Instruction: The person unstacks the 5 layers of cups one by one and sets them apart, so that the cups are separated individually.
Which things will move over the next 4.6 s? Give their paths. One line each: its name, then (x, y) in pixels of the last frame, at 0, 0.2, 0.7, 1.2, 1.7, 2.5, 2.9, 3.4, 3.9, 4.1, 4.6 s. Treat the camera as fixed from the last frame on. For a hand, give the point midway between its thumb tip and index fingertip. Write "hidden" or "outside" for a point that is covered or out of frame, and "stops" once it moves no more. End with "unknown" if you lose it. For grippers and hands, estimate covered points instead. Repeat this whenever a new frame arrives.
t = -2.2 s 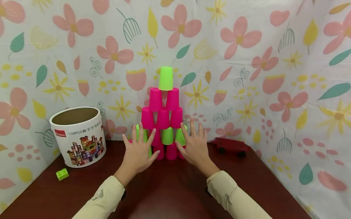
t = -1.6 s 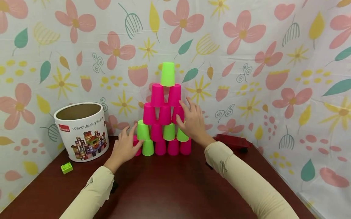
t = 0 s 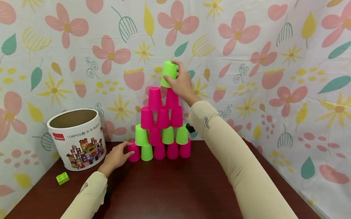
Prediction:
green plastic cup: (169, 74) (176, 75) (194, 91) (209, 118) (222, 144) (239, 157) (239, 156) (239, 155) (240, 156) (241, 157) (241, 164)
right hand: (173, 69) (181, 70) (200, 86) (217, 112) (227, 137) (245, 152) (245, 151) (247, 152) (247, 152) (247, 147) (228, 121)

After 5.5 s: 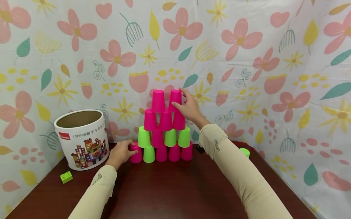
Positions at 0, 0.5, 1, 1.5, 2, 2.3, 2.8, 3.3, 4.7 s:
pink plastic cup: (175, 100) (180, 100) (195, 109) (214, 132) (227, 151) (228, 155) (228, 159) stops
right hand: (182, 95) (187, 95) (202, 104) (222, 127) (234, 147) (235, 151) (234, 155) (234, 156) (229, 145)

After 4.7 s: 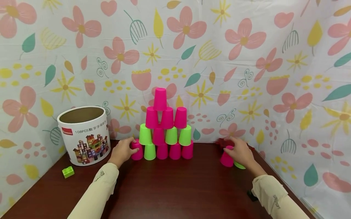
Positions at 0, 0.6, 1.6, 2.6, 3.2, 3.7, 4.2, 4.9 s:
pink plastic cup: (160, 99) (160, 99) (160, 99) (190, 114) (209, 142) (213, 153) (214, 156) (213, 157)
right hand: (229, 144) (201, 120) (165, 94) (196, 111) (217, 139) (221, 150) stops

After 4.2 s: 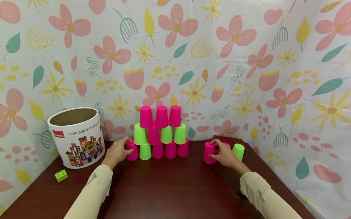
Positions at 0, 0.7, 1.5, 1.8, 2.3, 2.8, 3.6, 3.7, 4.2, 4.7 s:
pink plastic cup: (175, 116) (175, 116) (175, 116) (175, 116) (175, 116) (175, 116) (174, 116) (175, 117) (188, 119) (203, 133)
right hand: (216, 149) (214, 149) (217, 148) (217, 148) (210, 139) (193, 122) (179, 112) (179, 112) (195, 115) (211, 130)

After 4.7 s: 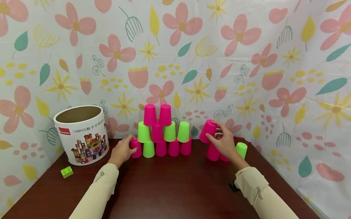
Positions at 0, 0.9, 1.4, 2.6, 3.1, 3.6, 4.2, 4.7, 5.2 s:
pink plastic cup: (208, 131) (236, 156) (244, 161) (254, 161) stops
right hand: (215, 128) (241, 153) (250, 158) (250, 146) (223, 131) (194, 123) (174, 111) stops

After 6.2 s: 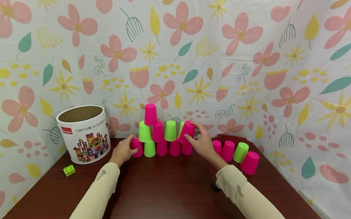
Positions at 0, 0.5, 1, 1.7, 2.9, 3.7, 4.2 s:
pink plastic cup: (187, 133) (203, 144) (220, 152) (229, 158) (232, 161) stops
right hand: (193, 128) (209, 140) (226, 148) (236, 154) (238, 156) (225, 143) (205, 134)

